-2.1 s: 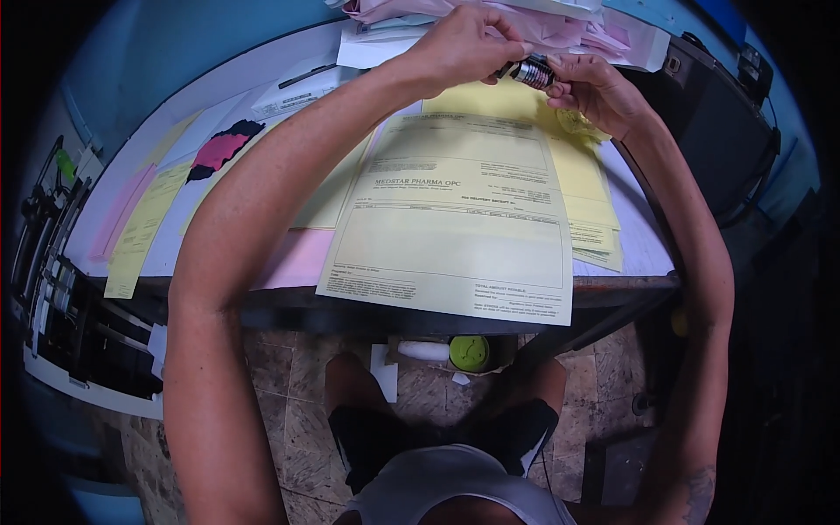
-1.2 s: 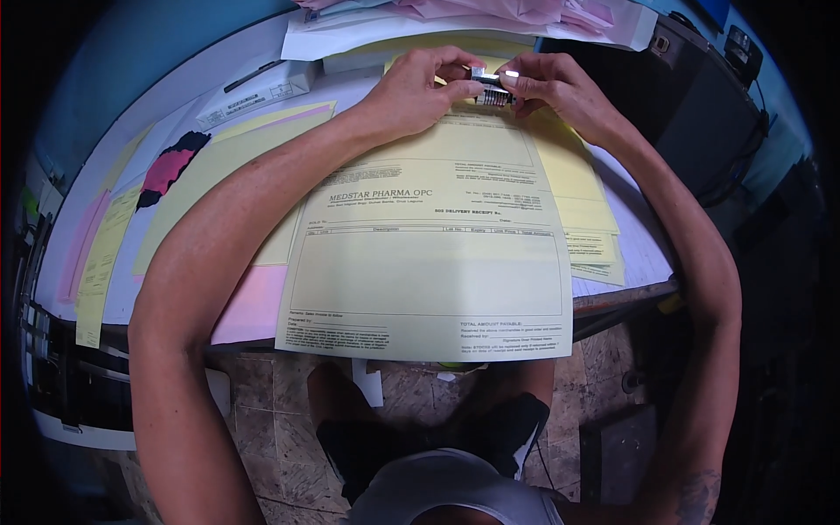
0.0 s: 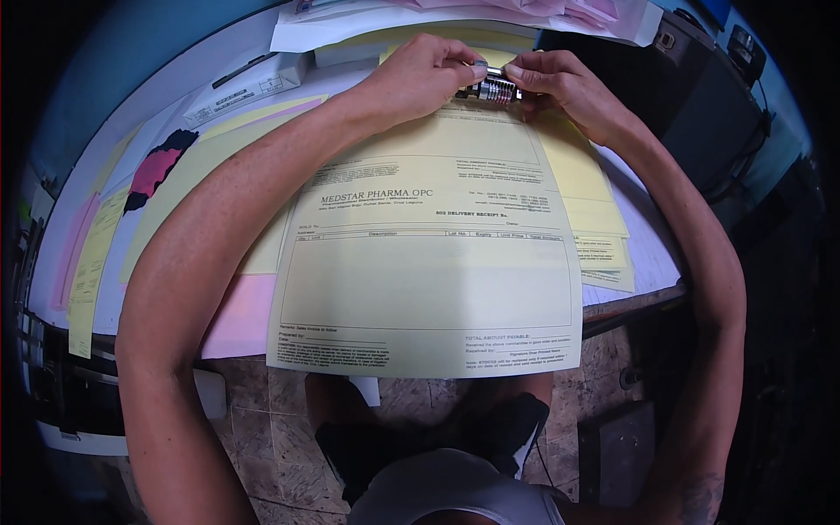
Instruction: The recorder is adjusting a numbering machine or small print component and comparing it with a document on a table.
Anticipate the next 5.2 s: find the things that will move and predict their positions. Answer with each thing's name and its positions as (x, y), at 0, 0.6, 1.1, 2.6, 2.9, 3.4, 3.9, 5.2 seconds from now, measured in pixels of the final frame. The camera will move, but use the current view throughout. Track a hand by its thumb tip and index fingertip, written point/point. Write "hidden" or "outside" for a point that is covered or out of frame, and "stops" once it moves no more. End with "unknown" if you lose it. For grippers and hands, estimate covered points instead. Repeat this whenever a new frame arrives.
small metal numbering machine: (495, 84) (492, 93) (491, 93) (489, 97) (490, 97) (490, 97) (489, 97) (661, 28)
left hand: (482, 74)/(479, 70) (479, 85)/(477, 72) (475, 87)/(477, 72) (477, 90)/(474, 73) (477, 89)/(474, 72) (477, 89)/(472, 77) (472, 92)/(472, 82) (450, 381)/(482, 259)
right hand: (505, 65)/(505, 89) (502, 78)/(502, 92) (499, 81)/(497, 91) (498, 87)/(495, 92) (498, 88)/(494, 92) (501, 96)/(496, 93) (498, 97)/(497, 93) (691, 50)/(663, 38)

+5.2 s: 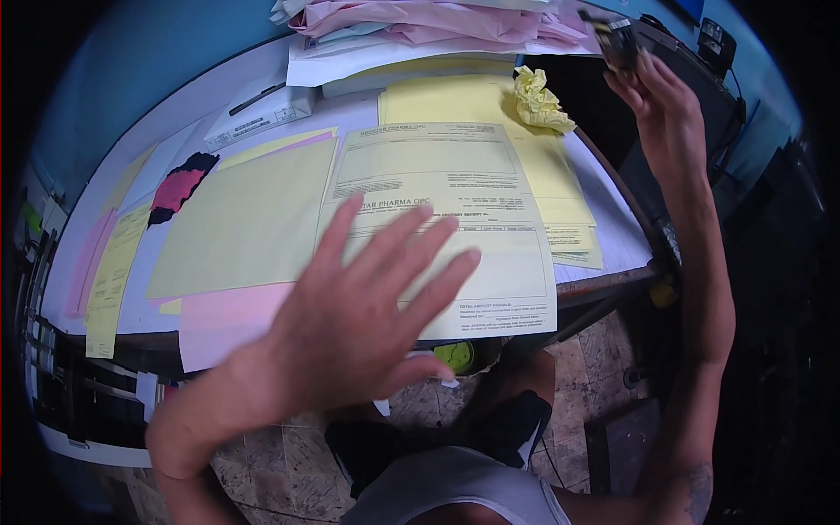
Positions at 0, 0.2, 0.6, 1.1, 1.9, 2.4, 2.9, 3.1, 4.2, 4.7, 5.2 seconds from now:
small metal numbering machine: (616, 43) (633, 102) (598, 135) (585, 144) (694, 76) outside hidden hidden hidden hidden hidden
yellow printed delivery receipt sheet: (436, 202) (436, 200) (450, 167) (451, 149) (405, 127) (405, 127) (405, 127) (405, 127) (405, 127) (405, 127) hidden
left hand: (451, 348)/(469, 246) (452, 347)/(456, 251) (476, 286)/(464, 195) (498, 276)/(475, 173) outside outside unknown
right hand: (642, 58)/(619, 51) (660, 118)/(636, 112) (626, 141)/(604, 141) (610, 155)/(587, 158) (720, 88)/(691, 77) unknown

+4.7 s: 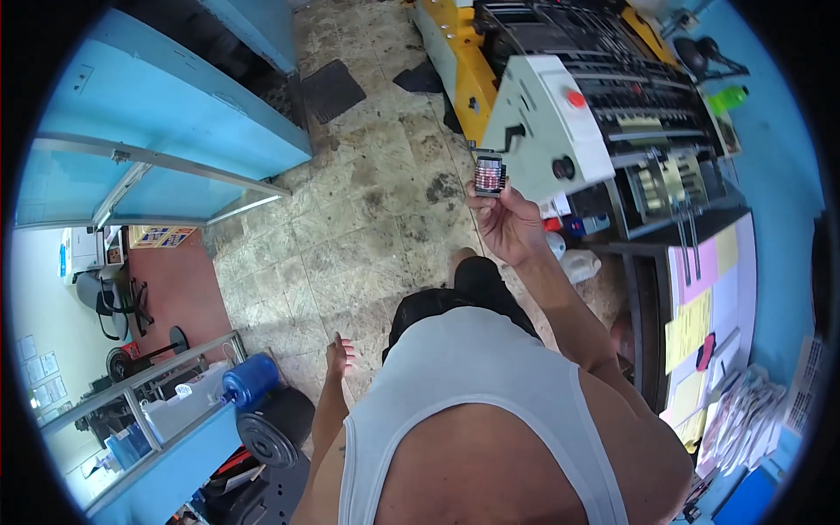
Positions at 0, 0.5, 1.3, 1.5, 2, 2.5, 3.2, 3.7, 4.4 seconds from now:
small metal numbering machine: (488, 175) (387, 14) outside outside outside outside outside outside outside
left hand: (337, 331)/(350, 341) (297, 171)/(310, 184) (274, 18)/(278, 27) (281, 4)/(283, 13) outside/(282, 3) outside outside outside outside
right hand: (508, 185)/(476, 174) (400, 14)/(380, 16) outside outside outside outside outside outside outside

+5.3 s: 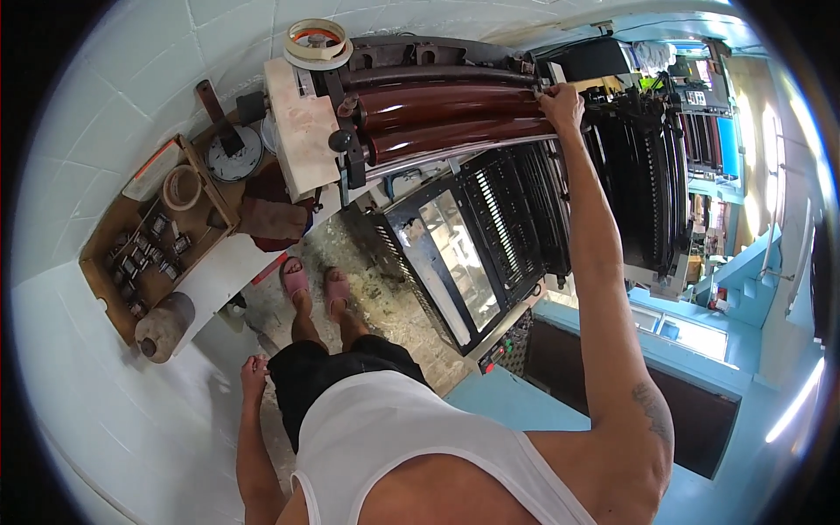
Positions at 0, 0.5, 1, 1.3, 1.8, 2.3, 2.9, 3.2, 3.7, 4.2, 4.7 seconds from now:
small metal numbering machine: (545, 89) (554, 132) (583, 390) (584, 418) (602, 380) (626, 328) (664, 252) (665, 234) (669, 191) (663, 135) (655, 96)
left hand: (260, 357)/(263, 358) (263, 350)/(264, 352) (360, 356)/(352, 357) (430, 381)/(418, 379) (470, 367)/(460, 364) (568, 286)/(561, 286) (573, 263)/(567, 268) (612, 211)/(605, 215) (621, 184)/(617, 189) (631, 135)/(629, 139) (654, 97)/(653, 95)
right hand: (535, 94)/(546, 94) (567, 147)/(561, 143) (581, 398)/(581, 385) (583, 425)/(583, 412) (600, 385)/(600, 375) (625, 333)/(624, 325) (663, 256)/(662, 250) (665, 237)/(664, 233) (670, 194)/(668, 190) (664, 137)/(663, 135) (656, 98)/(655, 95)

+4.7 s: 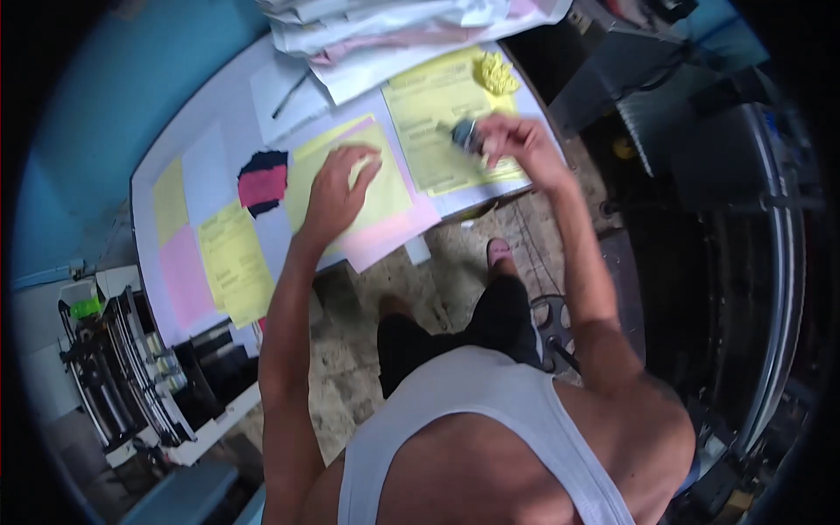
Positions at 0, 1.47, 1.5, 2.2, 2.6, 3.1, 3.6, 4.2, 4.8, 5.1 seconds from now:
small metal numbering machine: (467, 134) (483, 112) (484, 116) stops
left hand: (376, 166)/(372, 156) (459, 127)/(450, 110) (466, 123)/(455, 106) (478, 115)/(473, 110) (474, 120)/(464, 108) (477, 125)/(466, 112) (474, 124)/(469, 118) (473, 126)/(466, 117) (475, 125)/(466, 113) (473, 119)/(465, 111)
right hand: (483, 145)/(473, 127) (495, 111)/(486, 101) (497, 109)/(488, 99) (488, 113)/(479, 101) (483, 118)/(479, 113) (485, 120)/(476, 109) (484, 126)/(478, 112) (483, 127)/(478, 114) (483, 126)/(479, 115) (484, 115)/(479, 114)

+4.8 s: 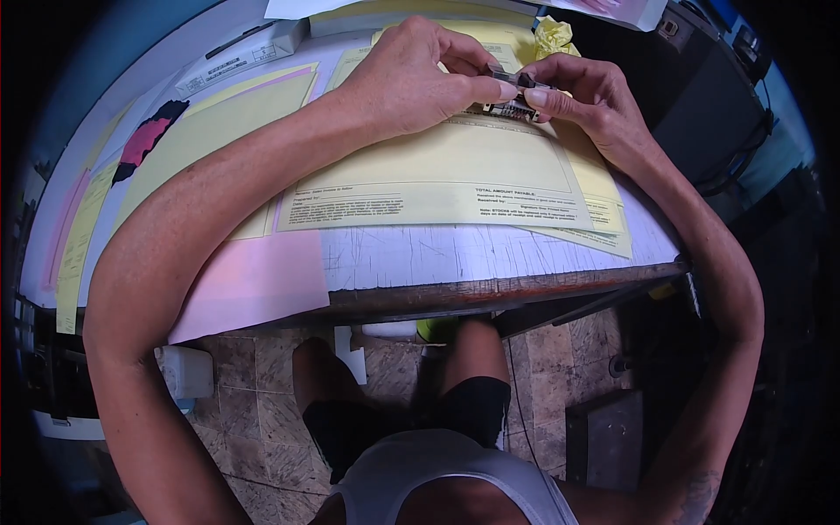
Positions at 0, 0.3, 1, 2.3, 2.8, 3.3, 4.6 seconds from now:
small metal numbering machine: (514, 98) (516, 89) (514, 94) (512, 98) (509, 99) (512, 103) (675, 38)
left hand: (507, 96)/(493, 80) (506, 79)/(491, 78) (511, 81)/(494, 80) (506, 86)/(495, 87) (501, 88)/(486, 89) (498, 90)/(486, 95) outside
right hand: (527, 98)/(518, 89) (533, 75)/(520, 86) (533, 81)/(515, 86) (527, 96)/(513, 86) (525, 96)/(511, 87) (527, 105)/(516, 96) (707, 63)/(684, 48)

